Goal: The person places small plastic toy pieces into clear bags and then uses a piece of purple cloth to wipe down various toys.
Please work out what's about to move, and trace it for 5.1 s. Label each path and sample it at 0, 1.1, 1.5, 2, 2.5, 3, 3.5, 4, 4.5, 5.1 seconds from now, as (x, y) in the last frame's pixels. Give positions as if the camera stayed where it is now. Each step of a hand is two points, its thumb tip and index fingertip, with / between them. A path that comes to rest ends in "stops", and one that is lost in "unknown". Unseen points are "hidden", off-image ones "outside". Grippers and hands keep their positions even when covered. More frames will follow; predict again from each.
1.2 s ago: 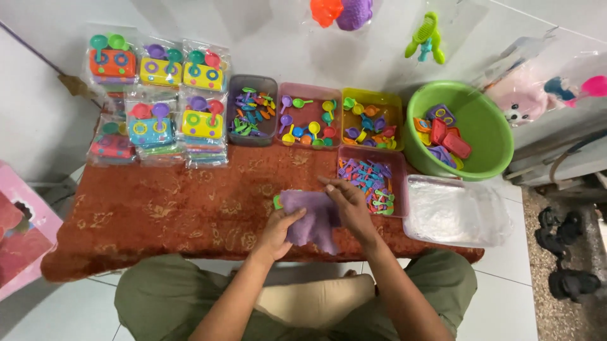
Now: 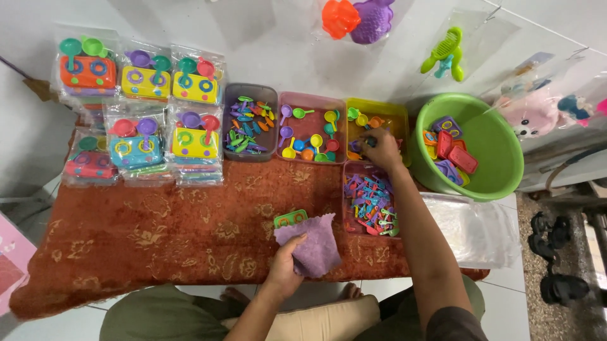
purple cloth: (313, 245) (332, 289) (330, 309) (322, 321) (328, 316) (319, 314) (323, 317) (322, 312) (330, 318) (326, 326)
left hand: (315, 262)/(308, 235) (317, 285)/(321, 274) (319, 308)/(318, 295) (319, 301)/(319, 301) (322, 303)/(322, 291) (320, 299)/(325, 297) (322, 304)/(327, 297) (320, 305)/(326, 300) (330, 313)/(334, 297) (330, 311)/(331, 315)
right hand: (358, 143)/(360, 137) (375, 273)/(366, 268) (330, 316)/(334, 306) (330, 317)/(328, 320) (334, 311)/(333, 315) (323, 321)/(327, 320) (328, 323)/(330, 317) (324, 322)/(333, 317) (341, 310)/(342, 318) (329, 324)/(331, 324)

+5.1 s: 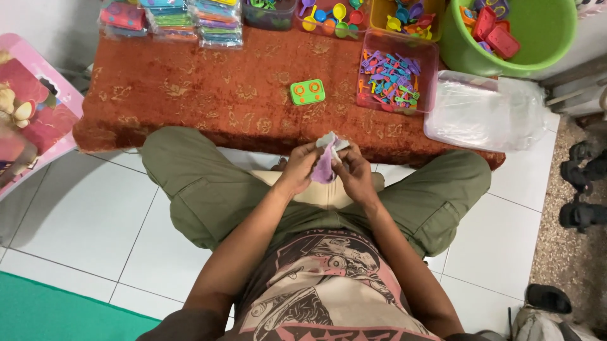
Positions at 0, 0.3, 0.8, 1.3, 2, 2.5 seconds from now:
right hand: (330, 159)/(332, 160) (334, 156)/(334, 160) (329, 160)/(332, 163) (335, 153)/(336, 164) (339, 149)/(336, 155) (334, 158)/(335, 153)

